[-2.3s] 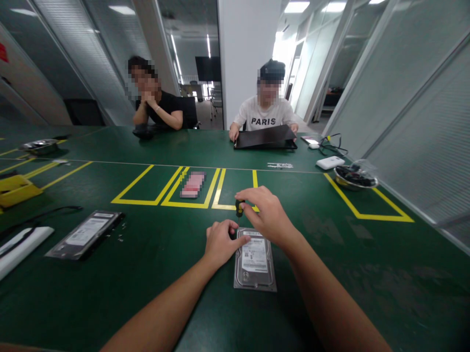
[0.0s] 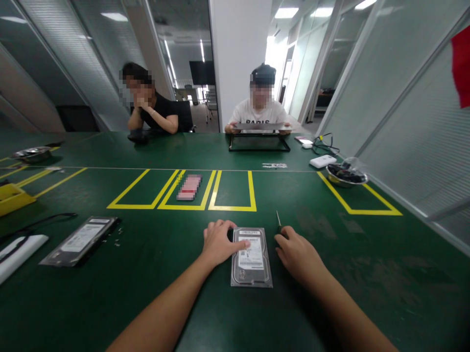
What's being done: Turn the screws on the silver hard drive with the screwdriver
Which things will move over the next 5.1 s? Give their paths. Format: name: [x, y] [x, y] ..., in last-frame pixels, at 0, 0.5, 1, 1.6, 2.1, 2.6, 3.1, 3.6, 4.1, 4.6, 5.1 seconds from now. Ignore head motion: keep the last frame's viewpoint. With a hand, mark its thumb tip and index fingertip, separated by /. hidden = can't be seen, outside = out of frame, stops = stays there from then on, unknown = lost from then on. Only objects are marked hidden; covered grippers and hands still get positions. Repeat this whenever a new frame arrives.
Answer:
left hand: [249, 243]/[236, 230] [249, 243]/[236, 230] [247, 242]/[236, 229] [242, 239]/[233, 227] [241, 238]/[231, 226] [224, 222]/[225, 223] [141, 222]/[137, 218] [131, 229]/[133, 229] [123, 232]/[126, 228] [124, 230]/[123, 233] [122, 230]/[122, 233]
right hand: [282, 247]/[278, 245] [275, 245]/[273, 238] [262, 294]/[252, 252] [255, 286]/[249, 251] stops

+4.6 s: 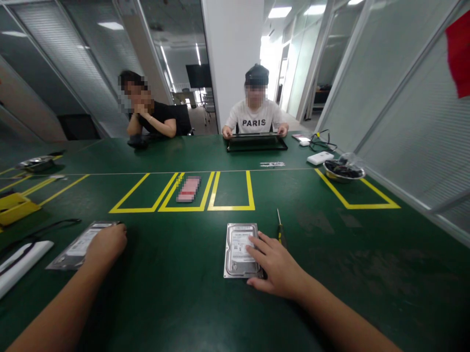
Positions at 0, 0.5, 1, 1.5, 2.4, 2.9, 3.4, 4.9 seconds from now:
left hand: [126, 232]/[126, 235] [124, 232]/[125, 236] [126, 231]/[125, 227] [159, 225]/[158, 223] [198, 229]/[197, 230] [250, 228]/[253, 229] [254, 223]/[258, 223] [256, 227]/[257, 225]

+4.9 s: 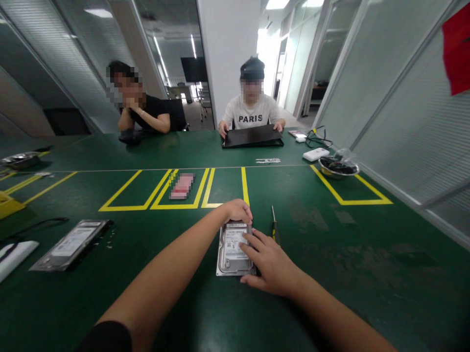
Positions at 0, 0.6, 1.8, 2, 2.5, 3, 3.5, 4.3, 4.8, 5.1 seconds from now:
black and yellow screwdriver: [274, 226] [274, 226] [272, 226] [273, 224] [277, 225] [276, 214] [262, 194] [258, 201] [255, 199] [254, 199]
left hand: [250, 225]/[251, 222] [243, 224]/[247, 220] [247, 239]/[249, 233] stops
right hand: [245, 283]/[239, 246] [244, 283]/[239, 246] [273, 239]/[273, 227] [274, 238]/[270, 228] [272, 227]/[269, 218] [273, 216]/[273, 204] [261, 195]/[259, 184] [257, 199]/[256, 189] [254, 197]/[253, 189] [254, 197]/[252, 191]

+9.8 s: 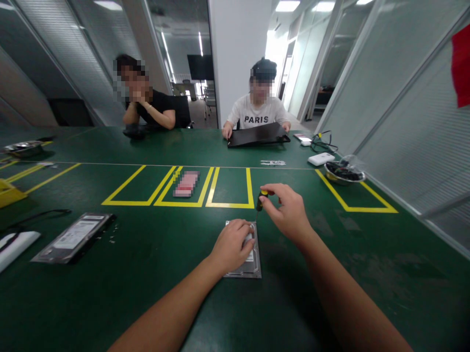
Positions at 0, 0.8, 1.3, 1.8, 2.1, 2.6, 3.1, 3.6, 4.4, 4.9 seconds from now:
left hand: [253, 241]/[255, 235] [252, 241]/[255, 235] [252, 241]/[255, 234] [253, 240]/[256, 234] [253, 241]/[256, 234] [252, 240]/[256, 234] [252, 240]/[256, 234] [252, 240]/[256, 235] [253, 240]/[255, 235] [253, 230]/[254, 225]

